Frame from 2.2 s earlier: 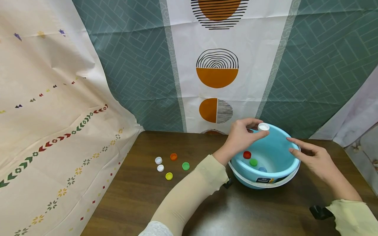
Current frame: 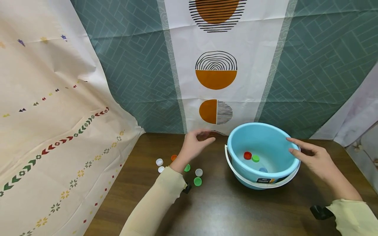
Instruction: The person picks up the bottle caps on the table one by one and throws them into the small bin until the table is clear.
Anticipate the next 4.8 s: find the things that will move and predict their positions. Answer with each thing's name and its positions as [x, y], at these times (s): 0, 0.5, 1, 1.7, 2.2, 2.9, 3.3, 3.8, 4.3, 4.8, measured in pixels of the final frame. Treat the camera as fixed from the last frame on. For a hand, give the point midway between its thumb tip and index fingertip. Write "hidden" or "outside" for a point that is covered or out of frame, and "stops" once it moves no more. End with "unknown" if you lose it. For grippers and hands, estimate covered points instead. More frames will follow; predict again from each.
white bottle cap: [199, 172] [199, 172] [199, 172] [200, 172] [200, 170] [200, 155] [198, 146] [197, 138] [200, 133] [208, 126]
left hand: [211, 136] [203, 160] [200, 175] [198, 176] [197, 174] [199, 156] [197, 148] [197, 139] [200, 134] [207, 128]

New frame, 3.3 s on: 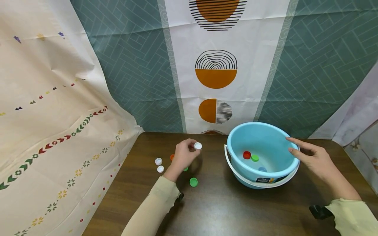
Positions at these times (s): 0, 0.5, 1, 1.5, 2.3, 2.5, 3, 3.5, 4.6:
white bottle cap: [198, 146] [197, 138] [200, 132] [207, 126] [227, 122] [234, 122] [248, 123] [255, 124] [261, 128]
left hand: [197, 147] [197, 139] [200, 133] [207, 128] [227, 123] [234, 123] [248, 125] [256, 126] [262, 128]

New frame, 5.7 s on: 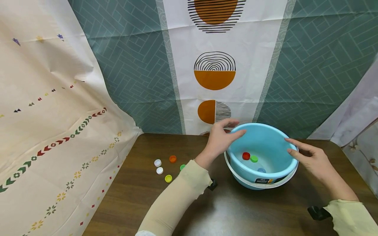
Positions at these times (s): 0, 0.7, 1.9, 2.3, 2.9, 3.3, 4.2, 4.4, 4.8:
green bottle cap: hidden [193, 183] [193, 183] [193, 183] [192, 184] [193, 182] [201, 163] [201, 159] [203, 147]
left hand: [241, 126] [210, 133] [196, 180] [194, 186] [192, 187] [193, 185] [201, 165] [200, 161] [202, 149]

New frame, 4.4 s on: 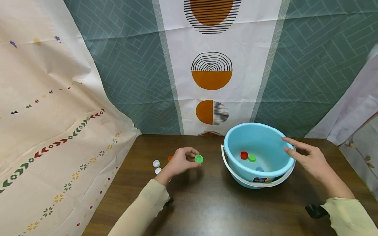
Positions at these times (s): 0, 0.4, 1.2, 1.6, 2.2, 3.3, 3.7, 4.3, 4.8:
green bottle cap: [199, 159] [201, 147] [208, 132] [215, 128] [230, 126] [255, 127] [256, 126] [258, 127] [248, 165]
left hand: [198, 161] [200, 149] [208, 134] [216, 130] [230, 128] [255, 128] [257, 128] stops

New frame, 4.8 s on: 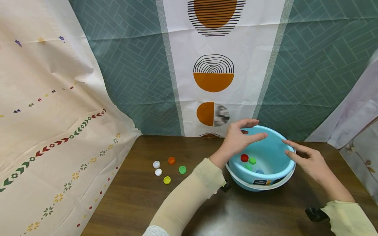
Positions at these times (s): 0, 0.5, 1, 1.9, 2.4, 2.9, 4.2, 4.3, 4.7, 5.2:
orange bottle cap: [171, 160] [171, 160] [171, 160] [171, 160] [171, 160] [171, 160] [173, 159] [174, 158] [176, 154] [181, 149]
left hand: [261, 128] [258, 127] [233, 126] [181, 140] [172, 153] [172, 158] [172, 162] [172, 161] [175, 156] [179, 151]

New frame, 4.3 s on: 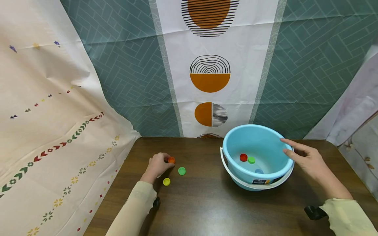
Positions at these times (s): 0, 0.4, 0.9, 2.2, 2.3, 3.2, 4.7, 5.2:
orange bottle cap: [171, 160] [174, 155] [178, 150] [188, 141] [190, 140] [200, 132] [230, 128] [244, 128]
left hand: [171, 162] [174, 157] [178, 152] [189, 142] [190, 142] [201, 134] [231, 129] [244, 129]

